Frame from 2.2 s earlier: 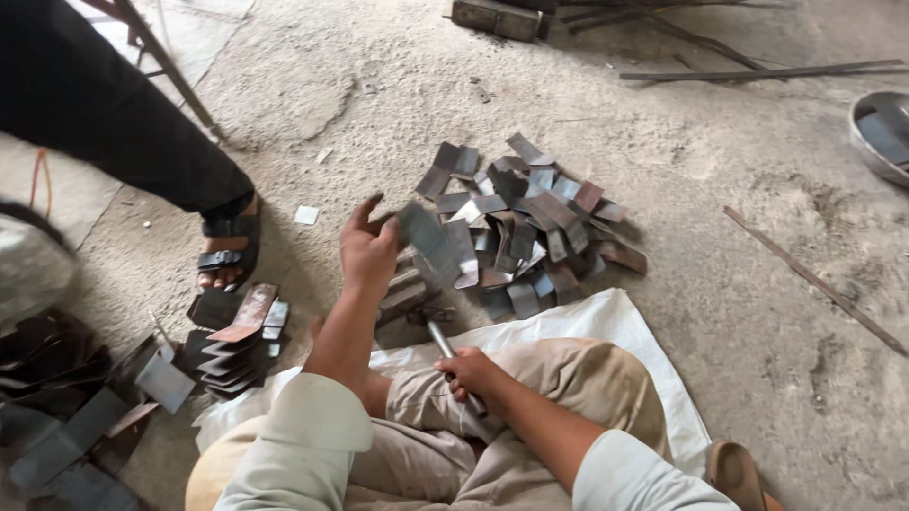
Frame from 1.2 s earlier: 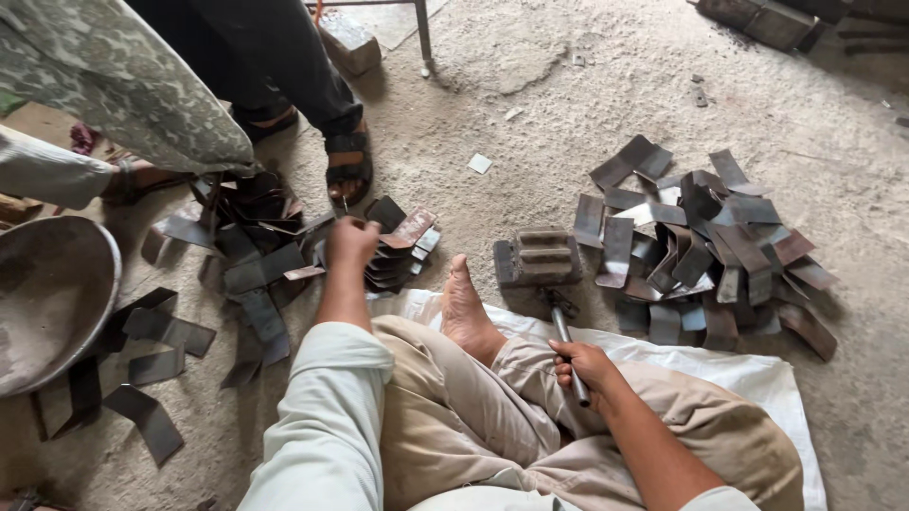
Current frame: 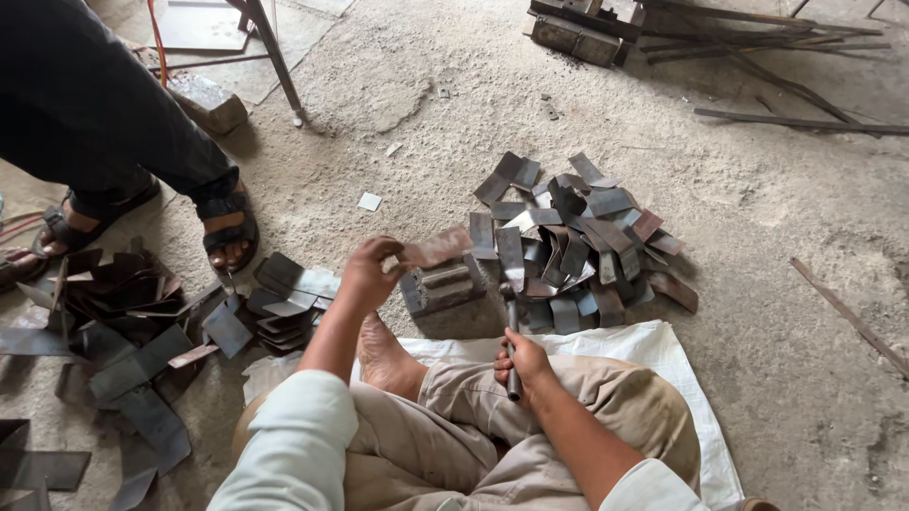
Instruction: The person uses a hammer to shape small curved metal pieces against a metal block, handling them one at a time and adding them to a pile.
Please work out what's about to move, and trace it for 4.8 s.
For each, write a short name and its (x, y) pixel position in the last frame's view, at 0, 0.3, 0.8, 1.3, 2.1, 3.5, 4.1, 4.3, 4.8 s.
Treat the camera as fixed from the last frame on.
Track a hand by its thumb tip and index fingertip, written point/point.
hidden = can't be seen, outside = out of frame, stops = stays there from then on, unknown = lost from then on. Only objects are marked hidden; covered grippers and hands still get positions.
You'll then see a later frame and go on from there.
metal hammer: (511, 321) (524, 289) (769, 355) (465, 223) (558, 199) (508, 295) (473, 347) (482, 346) (472, 345)
rusty reddish bent metal strip: (433, 250) (440, 265) (435, 262) (435, 258) (433, 266) (411, 259) (594, 211) stops
left hand: (406, 268)/(402, 246) (421, 274)/(402, 239) (405, 258)/(398, 269) (404, 258)/(398, 272) (401, 261)/(392, 272) (383, 260)/(385, 276) (435, 269)/(426, 253) (299, 251)/(286, 253) (267, 296)/(248, 301)
right hand: (508, 328)/(506, 341) (513, 318)/(514, 322) (659, 298)/(668, 299) (475, 284)/(478, 275) (526, 254)/(532, 249) (499, 333)/(502, 338) (469, 362)/(471, 370) (471, 360)/(483, 366) (469, 361)/(482, 368)

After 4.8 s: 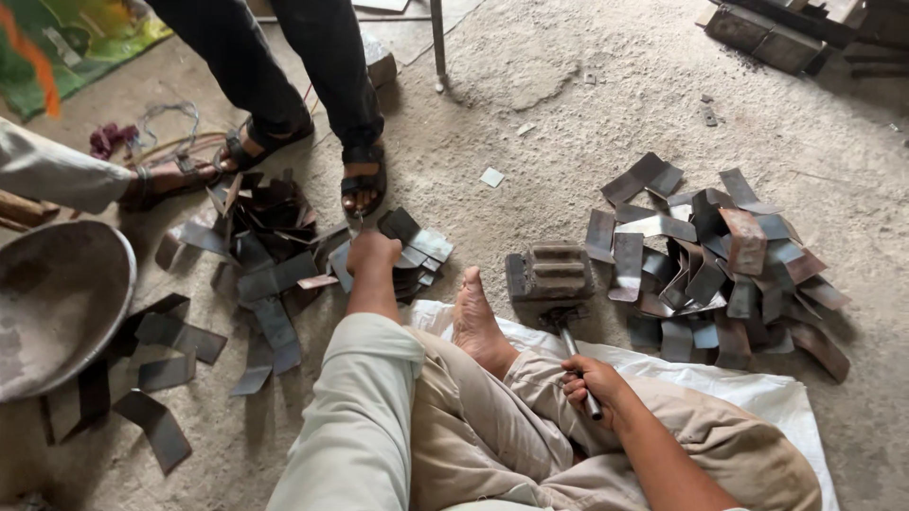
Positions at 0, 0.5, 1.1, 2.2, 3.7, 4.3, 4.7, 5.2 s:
metal hammer: (571, 346) (568, 345) (757, 288) (694, 289) (619, 258) (573, 343) stops
dark and silver bent metal strip: (415, 236) (411, 232) (543, 258) (541, 254) (527, 254) (716, 232) stops
left hand: (391, 244)/(374, 243) (394, 230)/(382, 234) (520, 242)/(513, 251) (516, 241)/(506, 250) (502, 238)/(497, 251) (527, 253)/(528, 235) (392, 202)/(386, 203) (410, 222)/(404, 203)
right hand: (563, 361)/(575, 373) (566, 357)/(572, 368) (701, 335)/(699, 329) (627, 301)/(635, 303) (610, 313)/(616, 317) (570, 360)/(574, 375) stops

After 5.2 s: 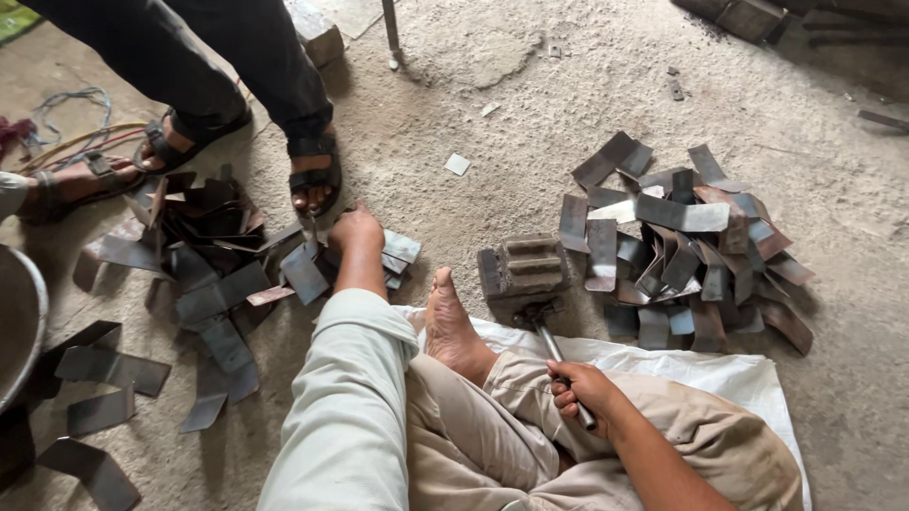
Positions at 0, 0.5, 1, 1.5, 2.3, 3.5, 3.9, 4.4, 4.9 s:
metal hammer: (552, 348) (553, 349) (594, 336) outside (838, 292) (705, 243) (588, 263) (603, 334) (694, 282)
gray-green bent metal strip: (389, 243) (404, 258) (526, 249) (524, 258) (528, 259) (529, 256) (518, 254) (524, 240) (526, 252)
left hand: (365, 226)/(357, 205) (371, 238)/(362, 226) (480, 223)/(471, 226) (494, 242)/(480, 249) (494, 243)/(481, 248) (490, 242)/(475, 245) (480, 239)/(470, 245) (477, 229)/(473, 245) (492, 240)/(478, 251)
right hand: (552, 360)/(555, 376) (549, 357)/(555, 374) (576, 352)/(582, 365) (783, 369)/(817, 368) (670, 303)/(680, 300) (649, 302)/(659, 303) (588, 324)/(598, 312) (586, 355)/(592, 363) (645, 331)/(654, 332)

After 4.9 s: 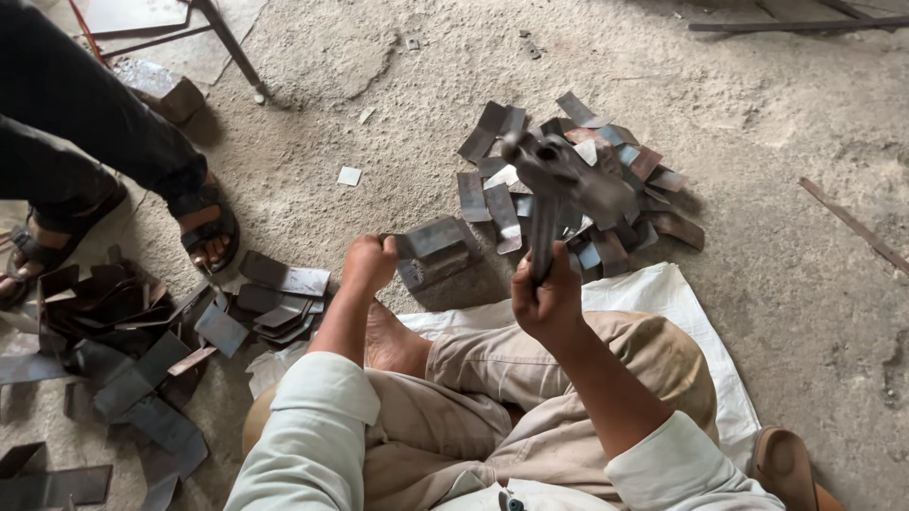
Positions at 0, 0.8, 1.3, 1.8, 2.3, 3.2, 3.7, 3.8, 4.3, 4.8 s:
metal hammer: (545, 213) (488, 234) (495, 269) (484, 316) (484, 322) (483, 320) (493, 314) (497, 311) (516, 250) (817, 306)
gray-green bent metal strip: (423, 238) (432, 242) (422, 241) (611, 176) stops
dark gray bent metal strip: (284, 274) (284, 274) (284, 274) (284, 274) (284, 274) (312, 279) (410, 230) (421, 234) stops
left hand: (390, 238)/(384, 253) (396, 237)/(389, 252) (387, 233)/(390, 247) (385, 250)/(372, 230) (250, 262)/(241, 264) (277, 280)/(263, 284) (375, 232)/(370, 239) (390, 235)/(386, 244) stops
right hand: (523, 268)/(530, 267) (490, 284)/(496, 277) (498, 324)/(500, 322) (485, 342)/(490, 348) (488, 342)/(489, 345) (481, 338)/(491, 346) (488, 331)/(500, 340) (490, 329)/(502, 338) (504, 307)/(510, 306) (706, 241)/(709, 236)

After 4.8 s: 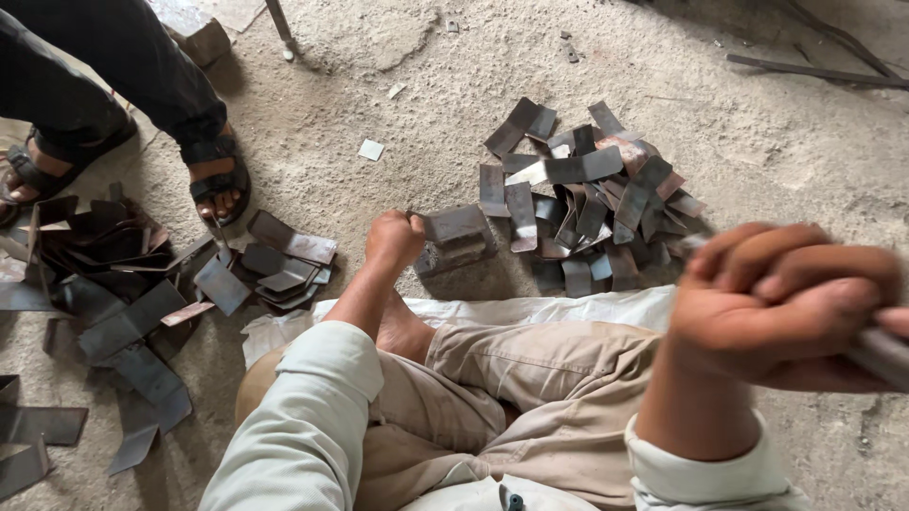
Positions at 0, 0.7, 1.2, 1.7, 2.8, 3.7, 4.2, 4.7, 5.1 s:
metal hammer: (888, 358) (799, 264) (641, 167) (523, 182) (499, 239) (490, 319) stops
dark gray bent metal strip: (446, 224) (445, 225) (446, 222) (448, 222) (448, 226) (542, 244) (604, 256) stops
brownish bent metal strip: (293, 238) (293, 238) (293, 238) (293, 238) (293, 238) (293, 238) (293, 238) (305, 245) (332, 239)
left hand: (416, 216)/(410, 226) (417, 215)/(411, 224) (414, 218)/(407, 228) (415, 216)/(404, 226) (410, 217)/(402, 228) (416, 238)/(408, 218) (252, 217)/(241, 220) (276, 232)/(262, 232) (311, 238)/(290, 236)
right hand: (774, 273)/(779, 269) (571, 253)/(585, 250) (566, 235)/(571, 237) (524, 253)/(532, 244) (513, 280)/(523, 261) (486, 343)/(492, 351) (495, 338)/(496, 342) (492, 338)/(492, 341) (486, 339)/(492, 343)

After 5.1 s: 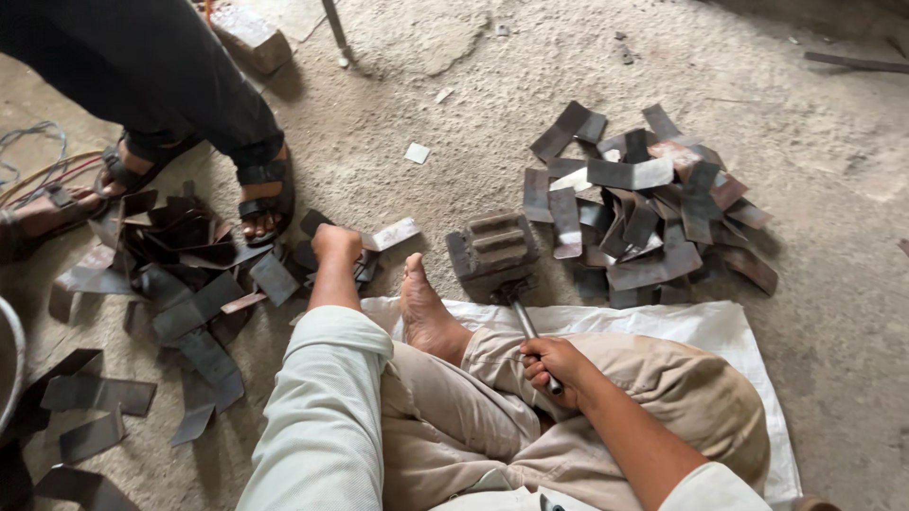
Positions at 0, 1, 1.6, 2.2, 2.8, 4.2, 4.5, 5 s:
metal hammer: (527, 324) (899, 386) (589, 167) (552, 188) (539, 211) (567, 298) (538, 326) (517, 325)
brownish bent metal strip: (376, 238) (484, 231) (484, 232) (486, 227) (483, 232) (495, 221) (673, 196) (673, 196)
left hand: (357, 236)/(338, 234) (455, 223)/(447, 236) (455, 225)/(449, 238) (455, 223)/(448, 234) (454, 223)/(445, 234) (472, 214)/(479, 219) (498, 238)/(499, 213) (308, 210)/(298, 215)
right hand: (523, 347)/(529, 352) (722, 307)/(724, 311) (562, 256)/(571, 253) (554, 270)/(562, 264) (549, 282)/(557, 275) (554, 338)/(555, 343) (532, 347)/(538, 357) (521, 349)/(519, 352)

